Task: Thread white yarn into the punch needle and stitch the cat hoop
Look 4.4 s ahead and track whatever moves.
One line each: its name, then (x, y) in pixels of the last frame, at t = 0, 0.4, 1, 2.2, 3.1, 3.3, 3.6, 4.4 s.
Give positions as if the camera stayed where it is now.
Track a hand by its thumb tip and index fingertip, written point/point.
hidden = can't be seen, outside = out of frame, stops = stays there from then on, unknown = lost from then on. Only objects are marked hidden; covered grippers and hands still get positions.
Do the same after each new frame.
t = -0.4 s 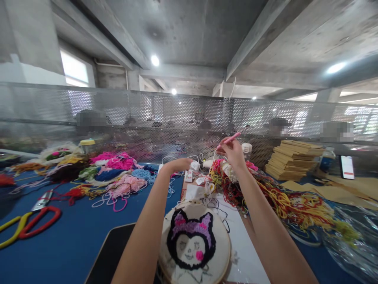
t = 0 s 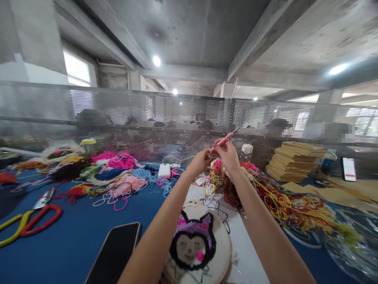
pink punch needle: (225, 140) (235, 138) (241, 137) (227, 139) (237, 137) (238, 137) (231, 139) (215, 151)
left hand: (217, 158)/(216, 154) (215, 151)/(219, 157) (215, 155)/(217, 158) (216, 147)/(212, 152) (212, 155)/(211, 159) (211, 155)/(209, 163) (214, 152)/(211, 159) (207, 158)/(206, 162)
right hand: (213, 144)/(216, 143) (225, 139)/(228, 140) (229, 138)/(232, 139) (219, 141)/(221, 139) (226, 138)/(226, 141) (228, 138)/(228, 140) (219, 141)/(219, 143) (240, 133)/(231, 135)

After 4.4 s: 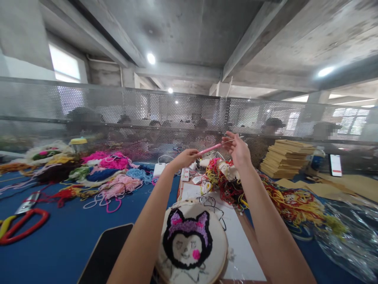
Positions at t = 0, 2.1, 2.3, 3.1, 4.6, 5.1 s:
pink punch needle: (210, 149) (161, 141) (161, 142) (162, 146) (100, 97) (96, 39)
white yarn strand: (204, 155) (207, 135) (208, 138) (215, 144) (152, 124) (144, 128)
left hand: (203, 156)/(201, 160) (156, 141)/(158, 140) unknown
right hand: (235, 131)/(226, 133) (262, 135)/(252, 138) (264, 136)/(255, 137) (275, 141)/(265, 140) (193, 159)/(188, 160) (196, 168)/(198, 174)

